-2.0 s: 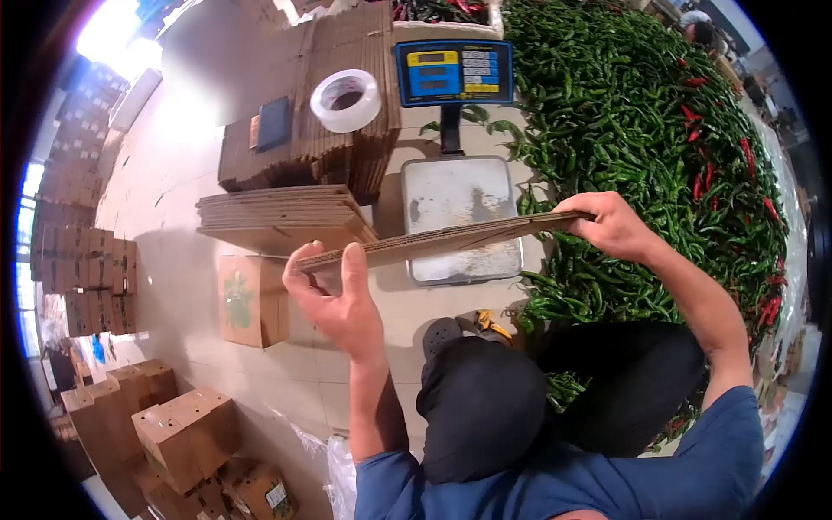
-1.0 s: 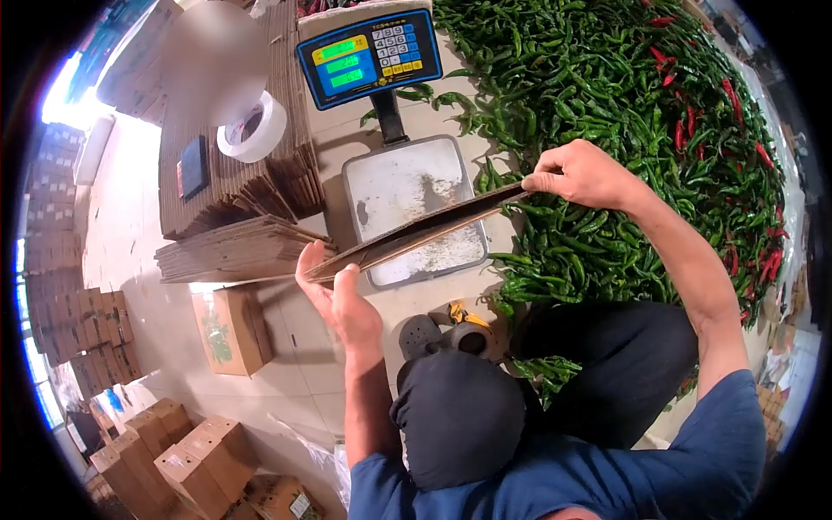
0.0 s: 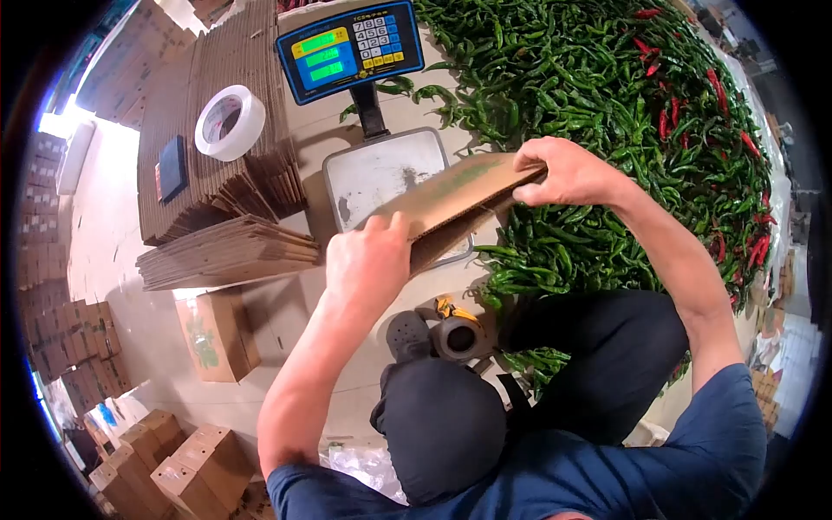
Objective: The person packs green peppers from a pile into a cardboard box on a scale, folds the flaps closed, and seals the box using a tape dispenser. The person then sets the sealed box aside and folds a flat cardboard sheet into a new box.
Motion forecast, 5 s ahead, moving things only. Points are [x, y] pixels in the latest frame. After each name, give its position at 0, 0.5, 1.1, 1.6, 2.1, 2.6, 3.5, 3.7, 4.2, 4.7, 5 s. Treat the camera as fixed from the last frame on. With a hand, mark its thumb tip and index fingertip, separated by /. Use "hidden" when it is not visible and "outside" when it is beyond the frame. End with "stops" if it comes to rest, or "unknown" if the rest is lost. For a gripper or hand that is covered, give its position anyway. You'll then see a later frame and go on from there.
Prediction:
brown cardboard box: [445, 208] [450, 174] [402, 187] [397, 198] [403, 205] [398, 209] [399, 198] [402, 196] [401, 194] [395, 216] [391, 208]
yellow tape dispenser: [459, 328] [459, 328] [459, 328] [459, 328] [459, 328] [459, 328] [459, 328] [459, 328] [486, 318] [403, 167] [410, 170]
left hand: [403, 246]/[390, 229] [428, 208]/[432, 188] [275, 190]/[282, 177] [279, 270]/[272, 248] [387, 184]/[372, 137] [380, 237]/[381, 207] [345, 214]/[333, 203] [345, 212]/[336, 205] [347, 209]/[334, 204] [347, 210]/[331, 205] [339, 211]/[321, 205]
right hand: [520, 194]/[519, 169] [507, 136]/[500, 133] [519, 177]/[514, 179] [507, 175]/[504, 167] [463, 200]/[474, 135] [436, 217]/[458, 205] [484, 141]/[478, 137] [475, 283]/[474, 277] [496, 316]/[492, 307] [454, 184]/[427, 125] [466, 183]/[450, 126]

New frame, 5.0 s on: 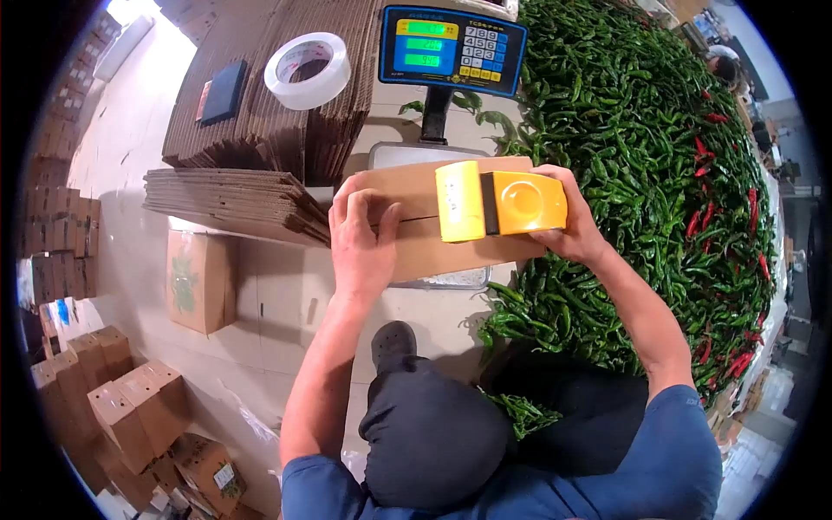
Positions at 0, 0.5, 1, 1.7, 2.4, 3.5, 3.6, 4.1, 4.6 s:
brown cardboard box: [435, 221] [442, 219] [436, 218] [436, 218] [434, 219] [455, 219] [453, 219] [459, 220] [464, 227]
yellow tape dispenser: [502, 203] [480, 204] [470, 206] [439, 214] [500, 208] [504, 214] [501, 211] [492, 215] [537, 214]
left hand: [393, 209]/[377, 195] [406, 205]/[428, 205] [356, 205]/[364, 209] [333, 236]/[334, 241] [337, 219]/[361, 203] [400, 272]/[388, 209] [401, 271]/[388, 210] [403, 258]/[382, 200] [411, 250]/[391, 194]
right hand: [528, 229]/[535, 170] [522, 229]/[529, 166] [521, 229]/[531, 175] [512, 219]/[521, 174] [505, 216]/[519, 179] [504, 222]/[515, 181] [504, 223]/[515, 180] [502, 219]/[510, 178] [544, 222]/[533, 164]

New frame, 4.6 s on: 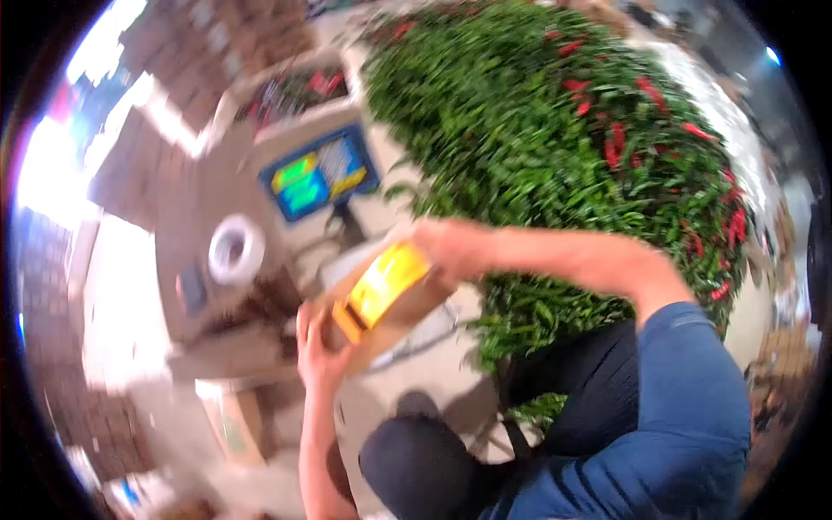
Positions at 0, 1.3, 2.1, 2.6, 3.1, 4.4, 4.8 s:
brown cardboard box: [380, 305] [379, 300] [386, 293] [389, 292] [383, 285] [384, 293] [382, 298]
yellow tape dispenser: [382, 286] [470, 218] [473, 217] [472, 222] [461, 243] [462, 241] [470, 248]
left hand: [359, 338]/[324, 309] [359, 339]/[326, 311] [365, 336]/[338, 305] [364, 335]/[338, 305] [401, 297]/[362, 256] [440, 258]/[435, 219] [420, 249]/[415, 211]
right hand: [426, 272]/[389, 242] [499, 195]/[483, 174] [501, 197]/[487, 175] [498, 202]/[483, 182] [465, 249]/[458, 225] [431, 273]/[427, 265] [445, 286]/[443, 280]

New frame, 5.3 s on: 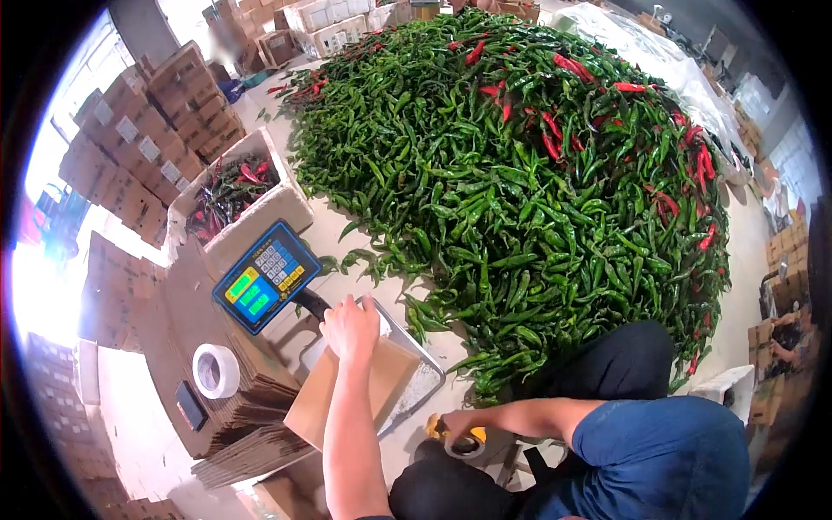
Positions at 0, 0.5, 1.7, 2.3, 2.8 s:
brown cardboard box: [351, 390] [346, 394] [370, 371] [361, 395] [355, 387]
left hand: [362, 300]/[349, 303] [283, 446]/[275, 432] [331, 441]/[348, 429] [339, 452]/[333, 449] [334, 461]/[329, 463]
right hand: [451, 445]/[451, 430] [368, 326]/[364, 315] [424, 354]/[422, 366] [405, 380]/[405, 365] [460, 351]/[459, 333]

